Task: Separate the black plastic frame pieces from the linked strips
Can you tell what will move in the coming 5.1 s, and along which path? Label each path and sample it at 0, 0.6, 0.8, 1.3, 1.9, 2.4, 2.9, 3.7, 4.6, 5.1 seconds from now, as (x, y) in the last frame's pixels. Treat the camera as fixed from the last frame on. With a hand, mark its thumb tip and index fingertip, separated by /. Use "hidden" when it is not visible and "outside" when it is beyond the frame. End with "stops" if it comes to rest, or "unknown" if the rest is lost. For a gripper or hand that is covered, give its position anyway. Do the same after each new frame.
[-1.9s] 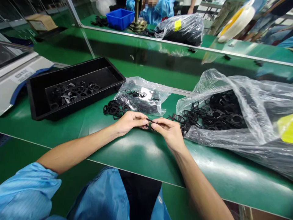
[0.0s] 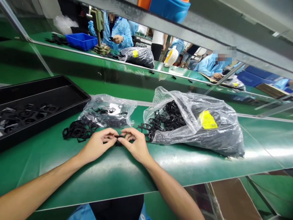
black plastic frame piece: (118, 140) (118, 135) (118, 136) (117, 134) (116, 133) (116, 134) (116, 133) (117, 134) stops
left hand: (118, 137)/(117, 136) (117, 135)/(115, 133) (118, 137)/(116, 134) (117, 134)/(116, 132) (114, 132)/(115, 130) (116, 133)/(114, 131) (116, 132)/(114, 130) (115, 133)/(116, 131) (115, 134)/(115, 133) (117, 133)/(114, 133)
right hand: (117, 138)/(119, 133) (118, 137)/(118, 137) (119, 137)/(119, 139) (115, 132)/(120, 138) (114, 132)/(117, 137) (115, 131)/(115, 137) (115, 130)/(116, 136) (116, 130)/(118, 136) (115, 131)/(117, 136) (117, 134)/(118, 132)

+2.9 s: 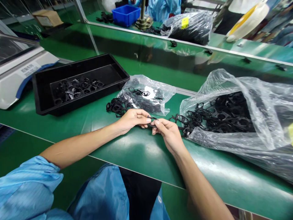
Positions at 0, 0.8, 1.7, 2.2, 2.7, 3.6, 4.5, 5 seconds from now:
right hand: (154, 119)/(151, 125) (154, 119)/(154, 126) (154, 120)/(154, 125) (155, 123)/(155, 122) (156, 126)/(157, 125) (154, 121)/(155, 119) stops

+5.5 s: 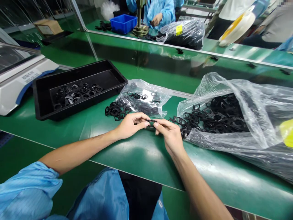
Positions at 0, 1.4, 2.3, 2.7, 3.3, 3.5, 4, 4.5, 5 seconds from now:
black plastic frame piece: (152, 123) (152, 124) (152, 123) (143, 111) (146, 116) (148, 116) (128, 88) (79, 86) hidden
left hand: (151, 124)/(150, 121) (151, 124)/(150, 121) (152, 122)/(149, 120) (146, 109)/(143, 107) (147, 116)/(143, 114) (148, 116)/(145, 111) (126, 88)/(125, 87) (82, 86)/(84, 85) (132, 119)/(133, 119)

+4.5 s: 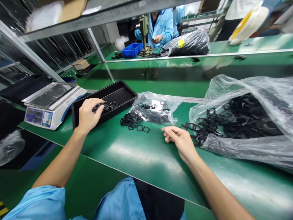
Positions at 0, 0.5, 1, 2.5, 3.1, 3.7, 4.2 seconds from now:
square black plastic frame: (146, 130) (146, 130) (146, 130) (150, 135) (149, 130) (148, 124) (148, 127)
black plastic frame with round hole: hidden hidden hidden hidden (154, 140) (153, 133) (156, 131)
handful of black plastic frames: hidden (222, 131) (224, 131) (184, 134) stops
left hand: (103, 105)/(105, 103) (143, 129)/(145, 129) (144, 129)/(145, 129) (146, 133)/(150, 133) (147, 130)/(148, 132) (147, 122)/(149, 122) (149, 124)/(149, 123)
right hand: (164, 127)/(163, 131) (164, 130)/(163, 134) (222, 127)/(233, 127) (206, 125)/(201, 122) (154, 139)/(151, 139) (156, 132)/(155, 133) (156, 130)/(159, 128)

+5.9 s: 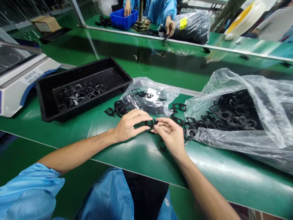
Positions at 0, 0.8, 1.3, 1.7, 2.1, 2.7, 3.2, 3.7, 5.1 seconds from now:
square black plastic frame: (150, 123) (151, 125) (151, 126) (151, 124) (151, 124) (151, 124) (152, 124) (151, 128) (154, 130)
black plastic frame with round hole: (153, 123) (153, 126) (153, 126) (153, 124) (153, 124) (153, 124) (153, 124) (152, 128) (155, 130)
left hand: (149, 126)/(152, 120) (149, 128)/(153, 121) (150, 128)/(154, 121) (148, 123)/(146, 123) (148, 123)/(146, 124) (147, 123)/(145, 124) (148, 122)/(147, 122) (146, 125)/(146, 127) (147, 127)/(152, 126)
right hand: (153, 124)/(155, 119) (153, 124)/(153, 122) (151, 126)/(155, 125) (153, 126)/(156, 125) (153, 126)/(155, 125) (153, 126)/(155, 125) (156, 125)/(155, 126) (153, 129)/(157, 129) (159, 125)/(163, 126)

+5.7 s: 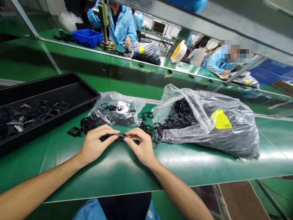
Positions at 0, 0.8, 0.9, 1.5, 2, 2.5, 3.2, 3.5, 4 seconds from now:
left hand: (117, 134)/(120, 134) (118, 133)/(118, 134) (119, 132)/(118, 131) (120, 134)/(121, 131) (121, 137)/(121, 134) (121, 139)/(122, 136) (121, 136)/(121, 135) stops
right hand: (123, 138)/(124, 135) (125, 135)/(124, 134) (124, 134)/(123, 133) (121, 132)/(127, 136) (121, 133)/(129, 136) (122, 133)/(128, 137) (123, 132)/(128, 138) (124, 133)/(128, 138) (124, 130)/(130, 135)

